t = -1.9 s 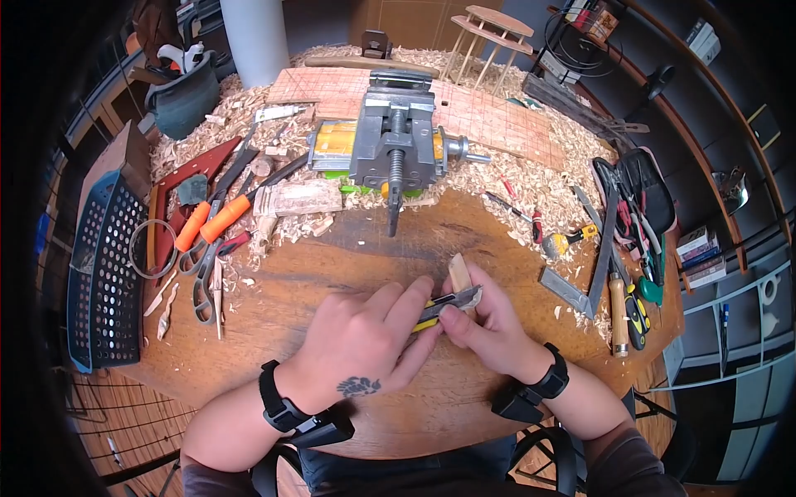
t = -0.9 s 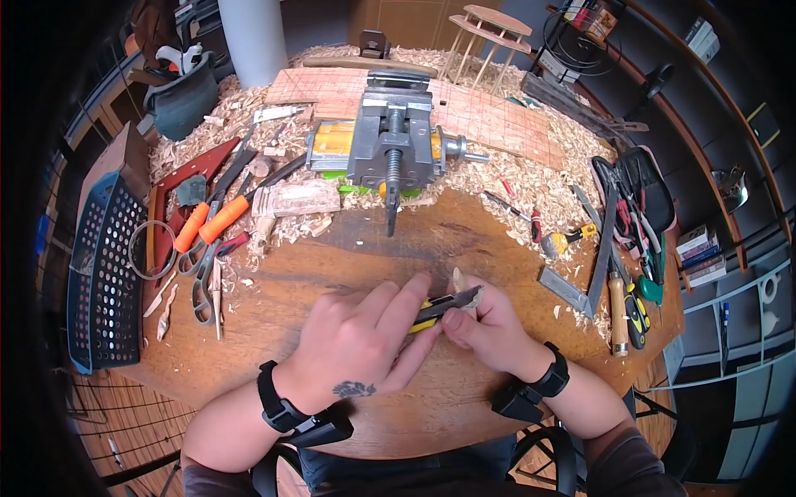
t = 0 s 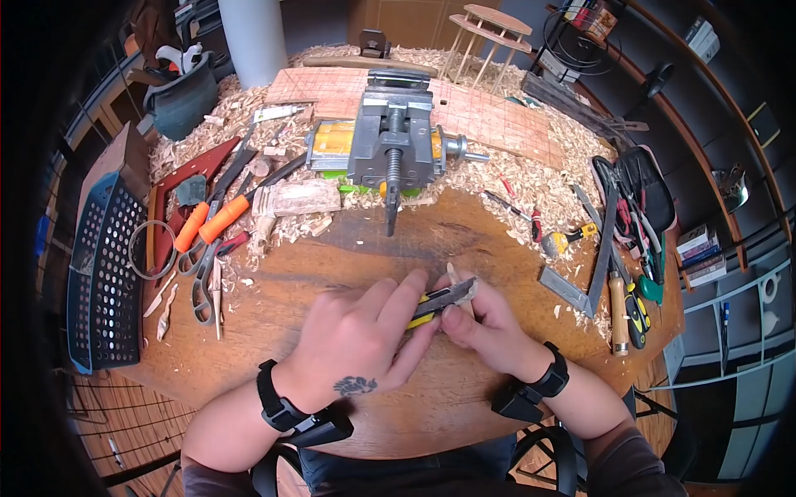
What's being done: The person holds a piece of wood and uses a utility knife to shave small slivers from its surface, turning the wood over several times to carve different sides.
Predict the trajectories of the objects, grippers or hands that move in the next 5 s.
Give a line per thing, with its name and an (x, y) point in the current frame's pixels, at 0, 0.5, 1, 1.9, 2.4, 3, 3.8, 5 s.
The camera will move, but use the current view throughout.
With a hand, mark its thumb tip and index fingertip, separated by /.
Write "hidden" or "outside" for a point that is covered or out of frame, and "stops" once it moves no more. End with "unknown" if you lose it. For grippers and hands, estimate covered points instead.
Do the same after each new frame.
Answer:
right hand: (442, 311)/(423, 297) (435, 310)/(419, 291) (442, 309)/(422, 294) (434, 307)/(425, 307) (434, 308)/(421, 311) (444, 310)/(411, 289) (447, 307)/(422, 320) (450, 300)/(433, 284)

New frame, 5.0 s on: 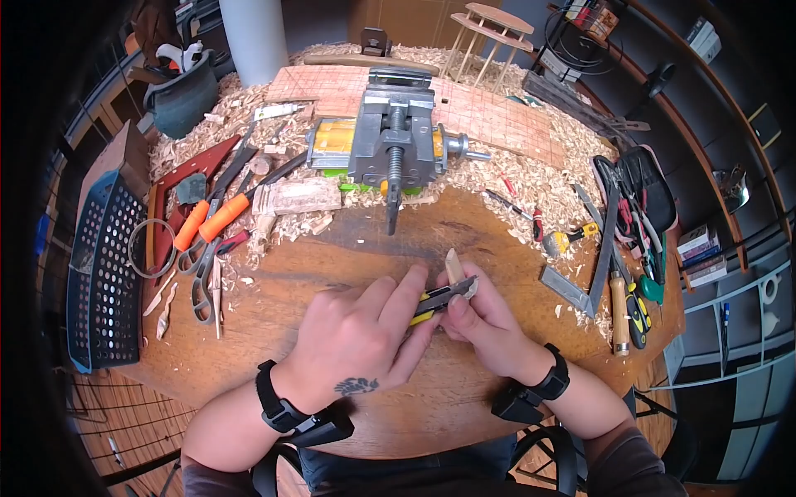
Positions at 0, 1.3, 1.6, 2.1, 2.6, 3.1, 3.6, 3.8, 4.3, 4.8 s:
yellow and black utility knife: (433, 302) (432, 300) (433, 303) (433, 301) (433, 302) (433, 302) (431, 299) (427, 293) (431, 299) (415, 279)
small piece of wood: (456, 273) (468, 287) (459, 276) (466, 285) (460, 278) (459, 276) (466, 284) (468, 287) (464, 280) (457, 281)
left hand: (416, 322)/(420, 267) (419, 317)/(419, 265) (417, 321)/(417, 269) (422, 317)/(419, 264) (416, 321)/(419, 269) (417, 321)/(418, 268) (418, 319)/(419, 265) (419, 313)/(414, 262) (426, 316)/(418, 266) (408, 301)/(398, 251)
right hand: (451, 299)/(434, 283) (443, 304)/(433, 300) (448, 301)/(432, 281) (445, 304)/(434, 297) (450, 301)/(430, 293) (446, 301)/(430, 286) (439, 298)/(439, 296) (439, 300)/(435, 292) (444, 296)/(437, 288) (468, 283)/(433, 287)

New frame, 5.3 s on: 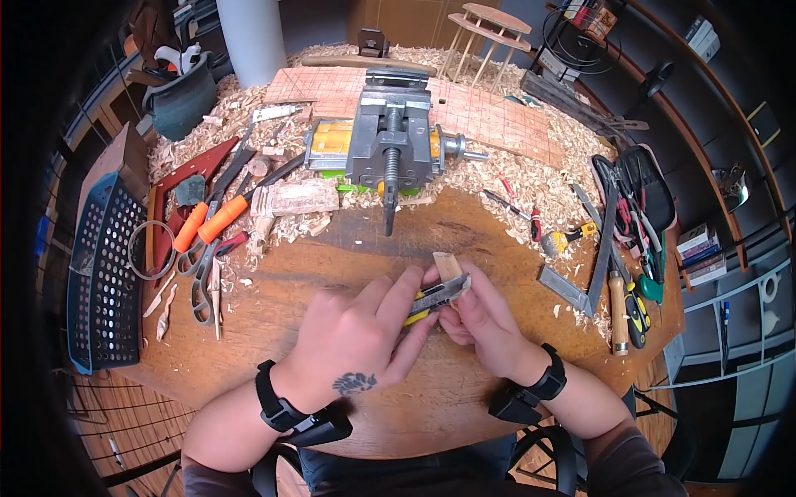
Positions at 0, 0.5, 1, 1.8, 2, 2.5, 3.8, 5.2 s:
right hand: (466, 288)/(421, 276) (447, 291)/(423, 280) (442, 288)/(439, 296) (450, 286)/(429, 300) (445, 284)/(433, 299) (449, 285)/(431, 302) (456, 289)/(425, 301) (454, 286)/(430, 308)

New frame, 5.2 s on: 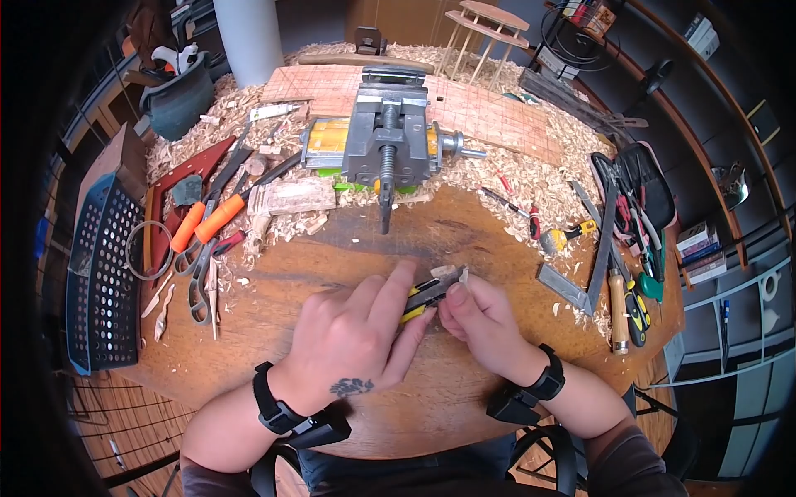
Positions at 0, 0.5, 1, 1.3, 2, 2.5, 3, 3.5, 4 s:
small piece of wood: (448, 277) (445, 278) (442, 276) (444, 280) (444, 279) (444, 278) (455, 284) (463, 288) (449, 278)

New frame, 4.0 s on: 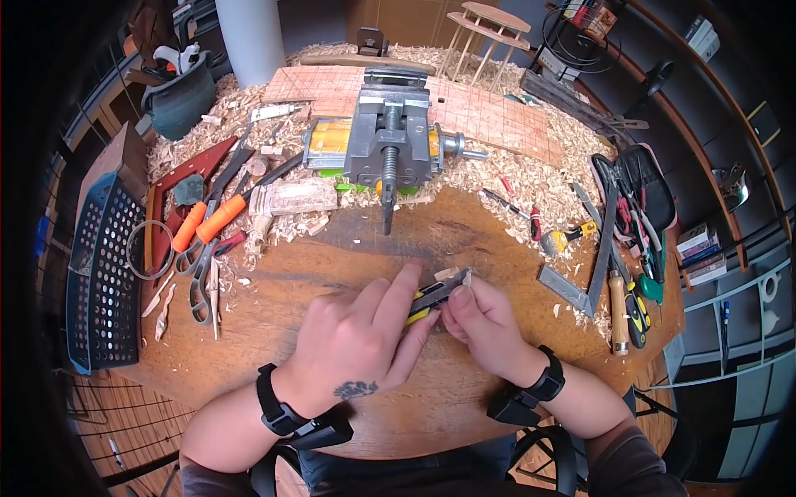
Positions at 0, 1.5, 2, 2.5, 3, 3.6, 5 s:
right hand: (457, 289)/(431, 306) (458, 291)/(451, 321) (458, 287)/(435, 313) (460, 286)/(432, 308) (452, 290)/(435, 316) (451, 283)/(428, 308) (461, 288)/(434, 313)

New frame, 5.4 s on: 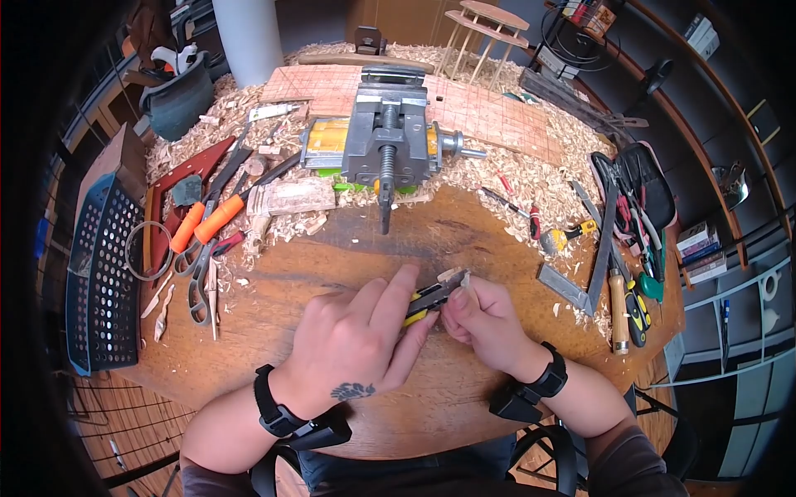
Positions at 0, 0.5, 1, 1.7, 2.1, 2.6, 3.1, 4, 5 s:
yellow and black utility knife: (427, 299) (424, 301) (425, 299) (426, 302) (426, 300) (406, 276) (417, 275) (433, 292) (431, 292)
left hand: (417, 319)/(412, 265) (416, 321)/(412, 264) (416, 321)/(410, 270) (416, 322)/(414, 269) (417, 319)/(411, 267) (407, 301)/(396, 248) (412, 298)/(404, 256) (418, 316)/(422, 274) (413, 316)/(421, 271)
right hand: (453, 289)/(439, 320) (454, 289)/(438, 315) (456, 288)/(446, 321) (462, 286)/(453, 323) (457, 284)/(459, 325) (474, 260)/(442, 295) (464, 263)/(423, 271) (445, 293)/(424, 287) (442, 296)/(419, 284)

